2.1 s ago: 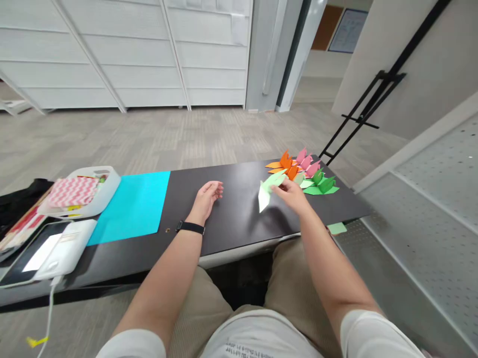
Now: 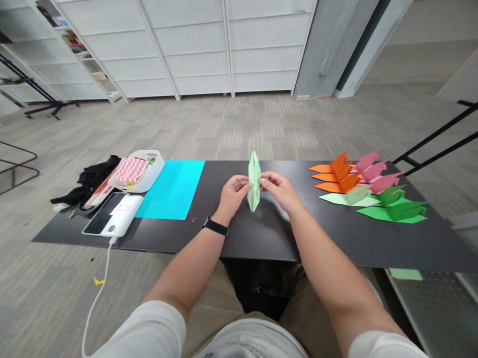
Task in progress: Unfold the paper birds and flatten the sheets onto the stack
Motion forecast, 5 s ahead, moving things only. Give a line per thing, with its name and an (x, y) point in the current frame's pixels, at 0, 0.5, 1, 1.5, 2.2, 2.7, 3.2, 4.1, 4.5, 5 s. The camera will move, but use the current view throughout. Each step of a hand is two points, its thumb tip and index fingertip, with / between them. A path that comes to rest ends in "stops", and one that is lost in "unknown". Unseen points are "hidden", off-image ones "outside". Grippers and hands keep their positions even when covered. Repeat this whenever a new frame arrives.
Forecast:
light green paper bird / sheet: (254, 182) (250, 179) (248, 178) (247, 181) (252, 187) (261, 190) (259, 186) (256, 191) (254, 192) (250, 186)
left hand: (253, 185)/(247, 181) (252, 184)/(245, 183) (251, 183)/(248, 184) (252, 186)/(250, 184) (251, 186)/(251, 186) (255, 191)/(256, 192) (253, 190)/(249, 183) (251, 190)/(253, 191) (253, 190)/(253, 191) (250, 186)/(249, 189)
right hand: (259, 180)/(258, 180) (254, 186)/(253, 181) (256, 185)/(255, 173) (257, 186)/(257, 188) (258, 187)/(254, 186) (263, 182)/(260, 184) (263, 184)/(261, 184) (256, 190)/(253, 182) stops

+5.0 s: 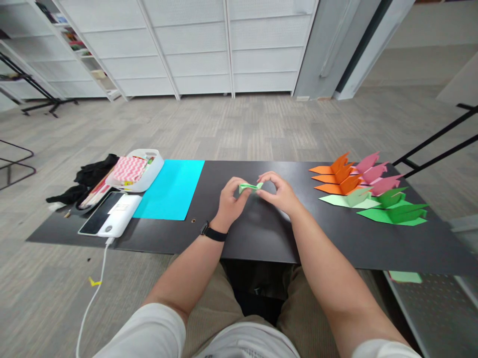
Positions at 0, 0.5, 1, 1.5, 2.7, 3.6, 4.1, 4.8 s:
light green paper bird / sheet: (250, 187) (249, 185) (249, 185) (248, 186) (250, 181) (249, 178) (243, 179) (247, 182)
left hand: (250, 187)/(250, 190) (249, 186)/(248, 181) (249, 187)/(248, 187) (249, 187)/(246, 187) (252, 186)/(246, 188) (250, 186)/(247, 186) (247, 184)/(244, 181) (249, 187)/(249, 184)

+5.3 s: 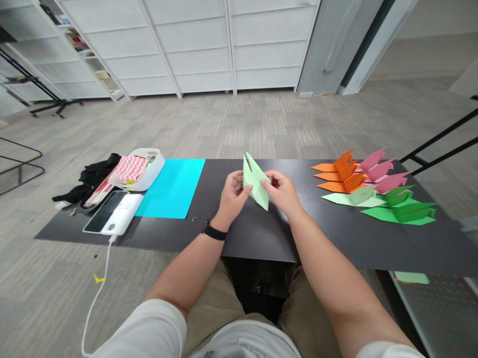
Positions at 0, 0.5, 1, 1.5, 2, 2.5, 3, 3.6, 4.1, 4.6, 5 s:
light green paper bird / sheet: (255, 182) (254, 191) (257, 184) (248, 185) (253, 186) (254, 184) (254, 184) (257, 188) (243, 177) (256, 174) (254, 179)
left hand: (253, 186)/(245, 174) (248, 181)/(245, 181) (249, 184)/(248, 180) (255, 189)/(249, 176) (252, 186)/(242, 176) (249, 183)/(241, 174) (252, 186)/(246, 178) (255, 188)/(252, 185) (235, 174)/(241, 176) (235, 176)/(235, 173) (239, 179)/(233, 176)
right hand: (261, 182)/(260, 181) (257, 187)/(258, 186) (262, 179)/(263, 174) (257, 184)/(253, 179) (261, 184)/(260, 176) (262, 181)/(260, 174) (264, 181)/(261, 179) (264, 179)/(264, 179) (258, 183)/(260, 189) (269, 177)/(269, 182) (269, 182)/(270, 185)

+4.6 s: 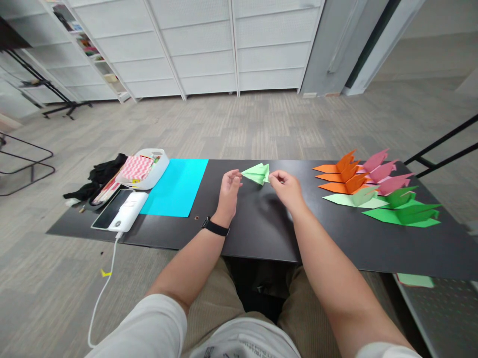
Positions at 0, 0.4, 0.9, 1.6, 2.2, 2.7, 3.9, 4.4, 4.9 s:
light green paper bird / sheet: (257, 174) (255, 179) (261, 179) (266, 174) (277, 193) (257, 180) (221, 157) (246, 204) (248, 211)
left hand: (237, 176)/(237, 173) (240, 179)/(235, 176) (238, 181)/(233, 176) (232, 180)/(227, 177) (255, 193)/(245, 174) (238, 181)/(241, 185) (221, 183)/(223, 177) (249, 205)/(248, 195) (247, 200)/(247, 191)
right hand: (270, 177)/(270, 182) (270, 182)/(271, 185) (280, 180)/(282, 184) (298, 170)/(300, 176) (308, 175)/(311, 181) (309, 158)/(304, 162) (285, 177)/(289, 167) (277, 185)/(273, 180) (260, 208)/(253, 198)

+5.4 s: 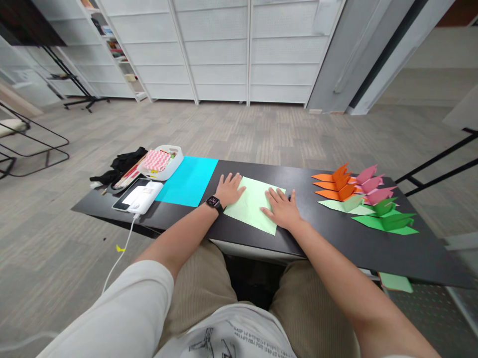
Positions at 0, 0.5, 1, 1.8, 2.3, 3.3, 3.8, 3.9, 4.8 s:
light green paper bird / sheet: (254, 204) (257, 204) (255, 204) (256, 204) (257, 203) (257, 200) (257, 197) (255, 189) (195, 185)
left hand: (245, 187)/(242, 177) (255, 197)/(255, 183) (266, 226)/(268, 202) (266, 227)/(267, 202) (266, 227)/(266, 201) (268, 225)/(268, 224) (263, 201)/(262, 204) (242, 175)/(240, 177) (203, 193)/(199, 186)
right hand: (264, 206)/(266, 193) (268, 206)/(273, 191) (270, 207)/(275, 190) (277, 222)/(278, 203) (274, 218)/(274, 204) (284, 218)/(274, 209) (287, 211)/(285, 201) (292, 209)/(293, 196) (295, 206)/(300, 193)

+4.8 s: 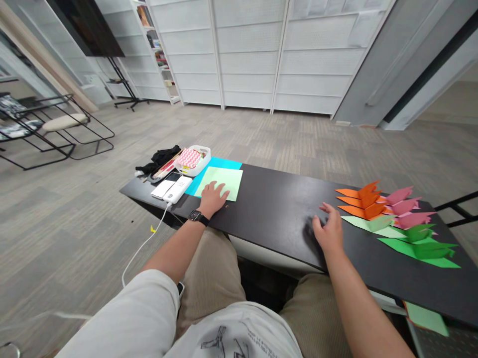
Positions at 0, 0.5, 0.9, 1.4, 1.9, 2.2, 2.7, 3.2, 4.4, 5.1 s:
light green paper bird: (376, 225) (376, 225) (376, 225) (377, 225) (331, 207) (290, 182) (287, 183) (290, 192) (290, 173) (288, 173)
left hand: (226, 192)/(223, 185) (221, 195)/(215, 189) (224, 191)/(221, 183) (256, 207)/(260, 205) (282, 196)/(283, 194) (293, 177)/(289, 176) (288, 179)/(285, 180) (293, 187)/(290, 189) (288, 178)/(286, 175) (286, 175)/(286, 178)
right hand: (316, 217)/(321, 205) (316, 217)/(319, 205) (317, 218)/(317, 207) (376, 233)/(380, 226) (347, 212)/(342, 203) (301, 176)/(295, 176) (301, 175)/(301, 171) (306, 173)/(304, 177) (290, 179)/(290, 179) (291, 179)/(290, 178)

